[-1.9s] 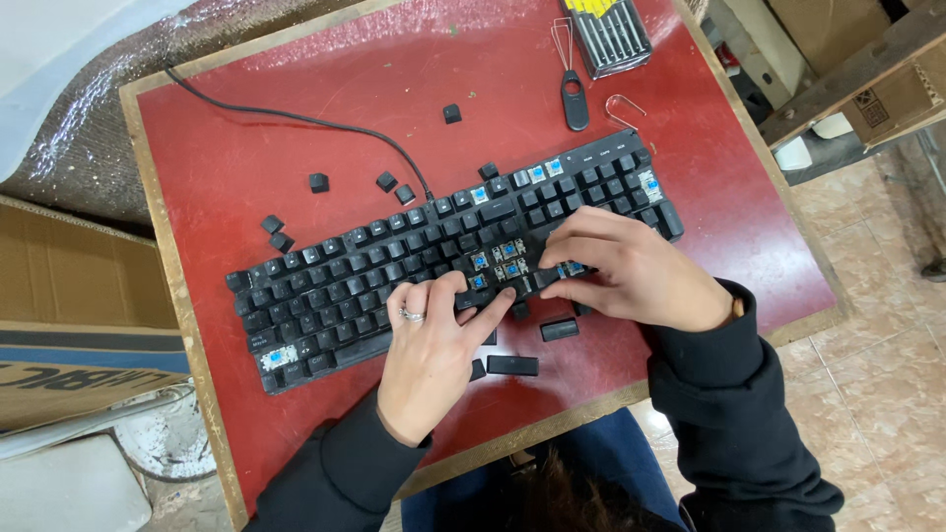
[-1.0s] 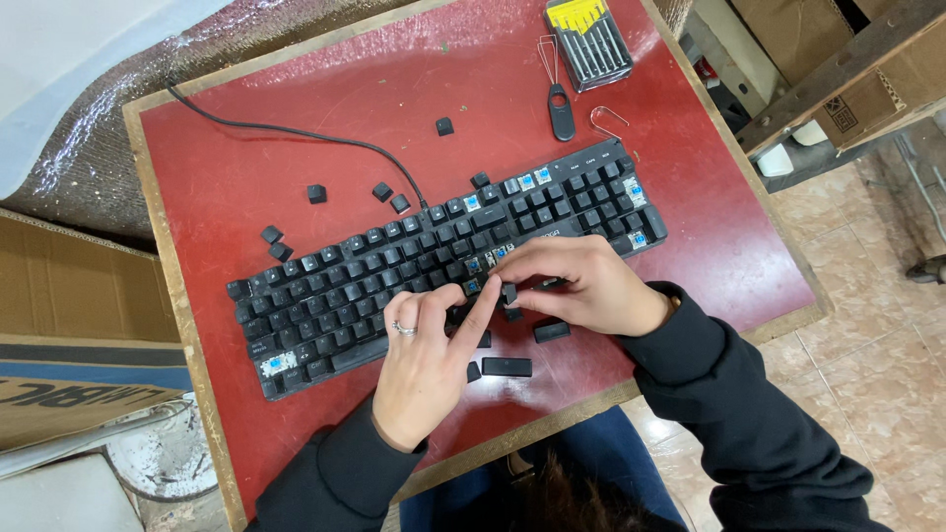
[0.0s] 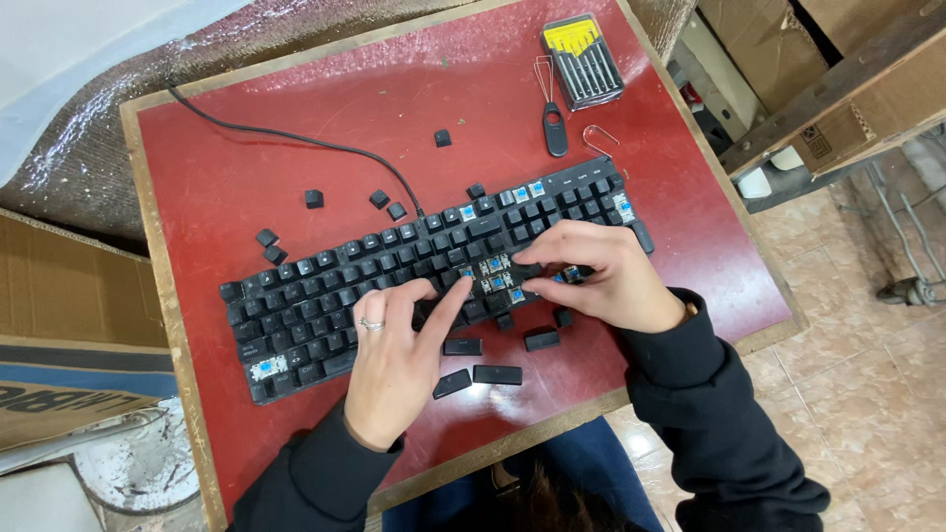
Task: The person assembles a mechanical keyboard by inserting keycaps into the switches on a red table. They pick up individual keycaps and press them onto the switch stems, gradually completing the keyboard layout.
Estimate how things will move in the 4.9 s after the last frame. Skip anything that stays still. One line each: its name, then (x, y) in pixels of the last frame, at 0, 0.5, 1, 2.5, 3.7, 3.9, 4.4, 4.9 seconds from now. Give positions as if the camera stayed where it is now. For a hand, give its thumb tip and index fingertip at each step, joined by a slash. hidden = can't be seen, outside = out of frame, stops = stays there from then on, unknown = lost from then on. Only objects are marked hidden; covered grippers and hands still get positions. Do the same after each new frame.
small black keycap: (529, 272) (523, 291) (517, 289) hidden (499, 274) (525, 252) (525, 271) (515, 277)
wide black keycap: hidden hidden hidden (414, 289) (426, 288) (425, 292) (428, 302) hidden
left hand: (423, 316)/(464, 283) (410, 307)/(455, 275) (412, 308)/(452, 274) (416, 302)/(443, 279) (422, 304)/(452, 285) (414, 308)/(452, 287) (413, 304)/(432, 284) (429, 332)/(470, 327)
right hand: (525, 280)/(514, 260) (527, 301)/(518, 280) (520, 300)/(505, 276) (503, 285)/(482, 275) (508, 278)/(496, 271) (533, 265)/(521, 243) (538, 276)/(509, 248) (527, 280)/(507, 266)

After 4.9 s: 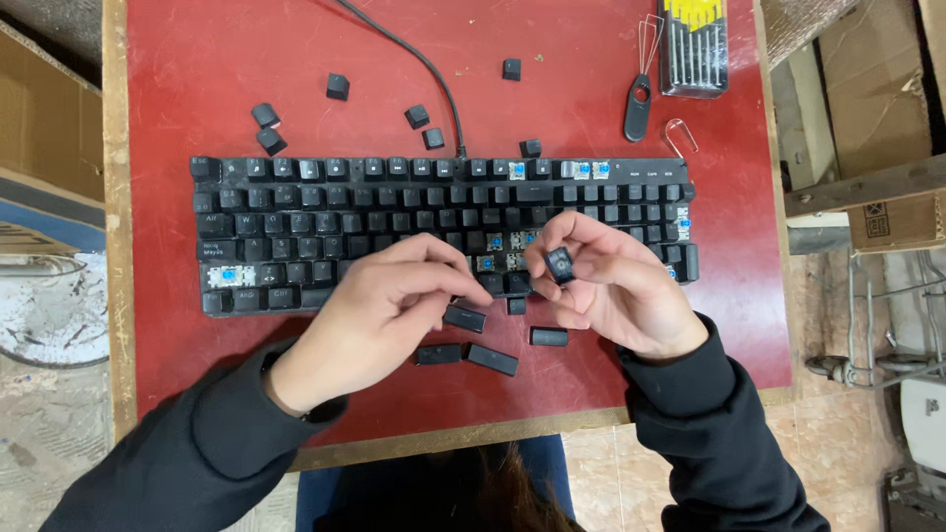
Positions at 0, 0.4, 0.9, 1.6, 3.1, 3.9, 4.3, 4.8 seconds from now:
long black keycap: (439, 353) (439, 353) (445, 354) (613, 225) (527, 254) stops
left hand: (437, 294)/(488, 304) (425, 306)/(440, 341) (417, 275)/(450, 307) (448, 260)/(467, 230) (491, 285)/(514, 270) (463, 265)/(477, 260) (451, 257)/(467, 258) (409, 218)/(413, 217)
right hand: (571, 272)/(554, 249) (498, 313)/(497, 311) (456, 363)/(452, 349) (621, 236)/(590, 229) (541, 254)/(537, 247) (558, 256)/(548, 241) (550, 258)/(538, 258) (469, 340)/(481, 313)

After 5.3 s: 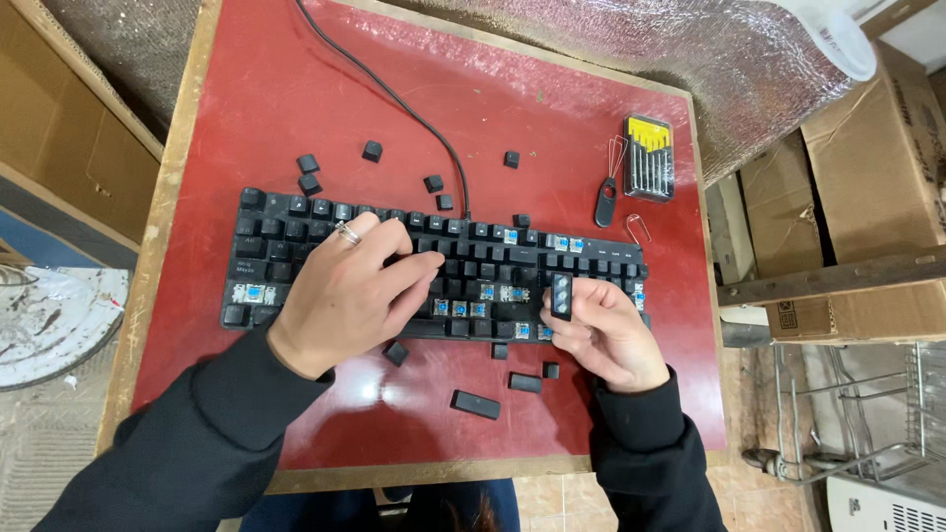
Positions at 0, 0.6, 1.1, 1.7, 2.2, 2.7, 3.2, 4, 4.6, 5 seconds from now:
long black keycap: (562, 296) (529, 288) (517, 288) (523, 288) (519, 287) (516, 287) (521, 287) hidden hidden hidden
small black keycap: (433, 183) (433, 183) (433, 183) (433, 183) (433, 183) (433, 183) (433, 183) (433, 183) (433, 183) (454, 221)
left hand: (426, 262)/(428, 267) (474, 280)/(481, 285) (485, 288)/(499, 289) (492, 292)/(508, 288) (493, 292)/(509, 288) (496, 306)/(507, 293) (497, 297)/(519, 288) (492, 283)/(485, 265) (414, 191)/(391, 168) (412, 201)/(390, 169)
right hand: (567, 301)/(546, 302) (542, 295)/(543, 281) (538, 290)/(530, 276) (546, 291)/(538, 276) (544, 288)/(538, 278) (545, 291)/(538, 283) (552, 282)/(541, 279) (492, 276)/(489, 203) (460, 193)/(451, 183) (434, 176)/(435, 174)

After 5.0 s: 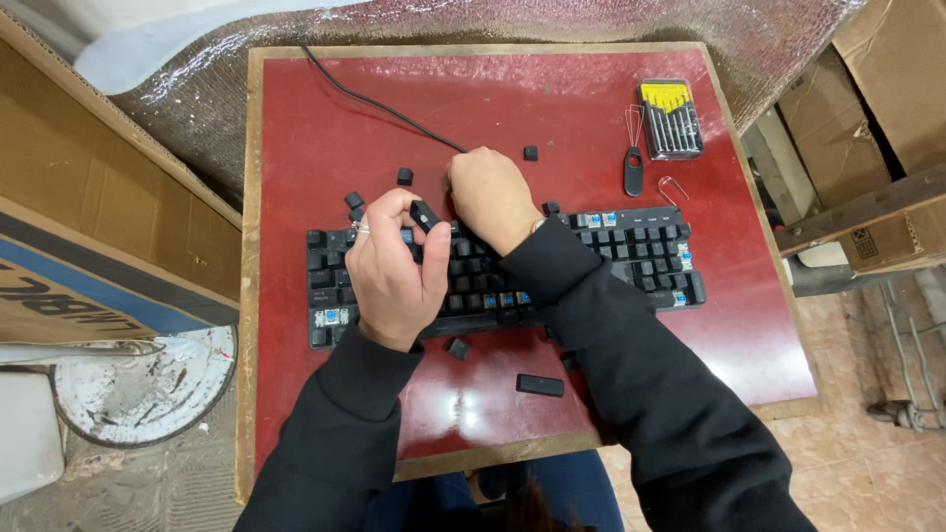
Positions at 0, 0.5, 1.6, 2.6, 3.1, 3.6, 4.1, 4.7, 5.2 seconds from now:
wide black keycap: (424, 216) (441, 230) (459, 229) (472, 222) (475, 225) (473, 223) (471, 219) (474, 223) (478, 223)
small black keycap: (487, 226) (525, 277) hidden hidden (537, 270) hidden hidden hidden hidden
left hand: (440, 223)/(417, 199) (465, 243)/(432, 212) (478, 240)/(452, 214) (489, 229)/(464, 209) (493, 232)/(465, 212) (493, 227)/(461, 205) (487, 225)/(459, 204) (491, 230)/(466, 211) (497, 231)/(471, 212)
right hand: (463, 193)/(463, 191) (532, 283)/(518, 271) (545, 285)/(542, 289) (536, 273)/(538, 279) (543, 276)/(540, 258) (534, 275)/(530, 273) (541, 283)/(534, 282) (541, 270)/(531, 265) (544, 277)/(541, 276)

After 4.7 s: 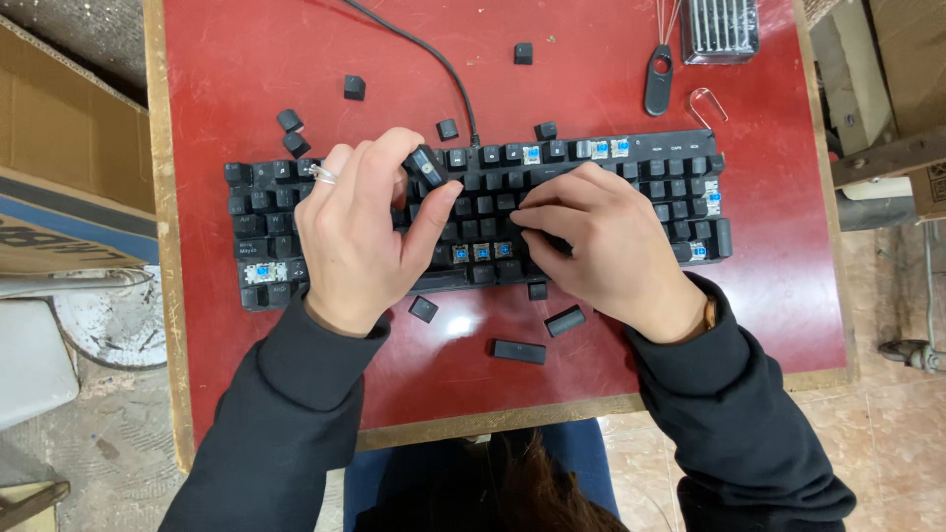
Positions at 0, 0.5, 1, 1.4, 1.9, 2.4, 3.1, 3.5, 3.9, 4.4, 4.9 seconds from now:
wide black keycap: (427, 167) (432, 167) (441, 171) (438, 169) (438, 171) (437, 173) (448, 173) stops
small black keycap: (537, 290) (537, 290) hidden hidden hidden hidden (624, 141) (612, 141) stops
left hand: (450, 177)/(417, 150) (457, 179)/(424, 151) (467, 184)/(435, 152) (459, 176)/(431, 149) (461, 180)/(431, 149) (459, 183)/(429, 153) (475, 183)/(444, 146) stops
right hand: (523, 225)/(511, 217) (527, 233)/(524, 232) (562, 299)/(548, 316) (553, 290)/(565, 319) (551, 290)/(553, 308) (553, 288)/(549, 310) (627, 149)/(622, 131) (620, 146)/(613, 131) (621, 155)/(612, 136) (616, 153)/(614, 137) (620, 152)/(612, 147)

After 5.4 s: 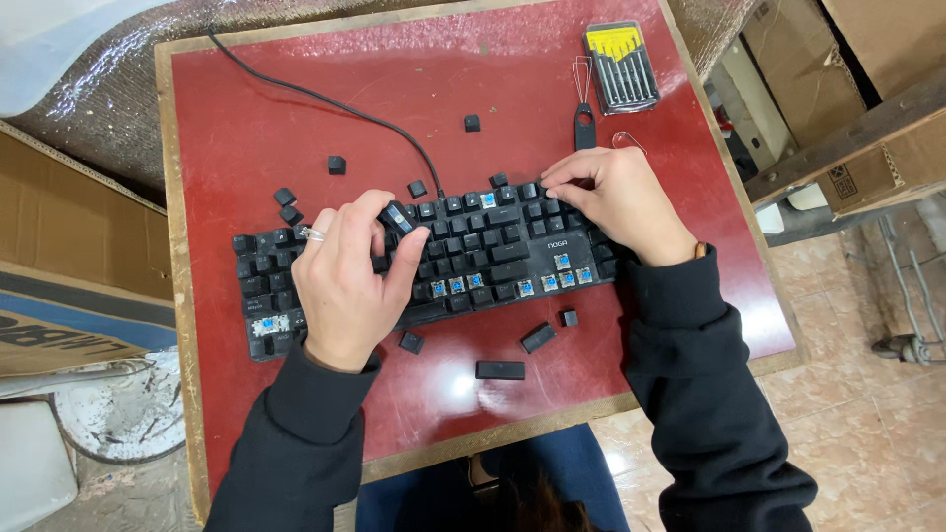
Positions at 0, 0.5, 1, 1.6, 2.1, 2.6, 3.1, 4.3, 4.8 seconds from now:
wide black keycap: (398, 219) (394, 224) (395, 223) (399, 225) (402, 224) (401, 223) (400, 225) (316, 189) (328, 189)
small black keycap: (544, 186) (554, 168) (578, 169) (552, 172) (541, 192) (540, 190) (536, 192) hidden hidden
left hand: (420, 226)/(390, 202) (414, 231)/(384, 203) (417, 232)/(387, 202) (422, 233)/(391, 204) (423, 232)/(394, 203) (419, 233)/(393, 206) (419, 229)/(390, 207) (333, 194)/(304, 185) (345, 197)/(316, 183)
right hand: (549, 188)/(542, 187) (558, 176)/(552, 144) (592, 171)/(574, 149) (552, 179)/(544, 158) (544, 193)/(529, 186) (541, 190)/(534, 185) (531, 196)/(532, 183) (427, 193)/(427, 189) (412, 192)/(417, 184)

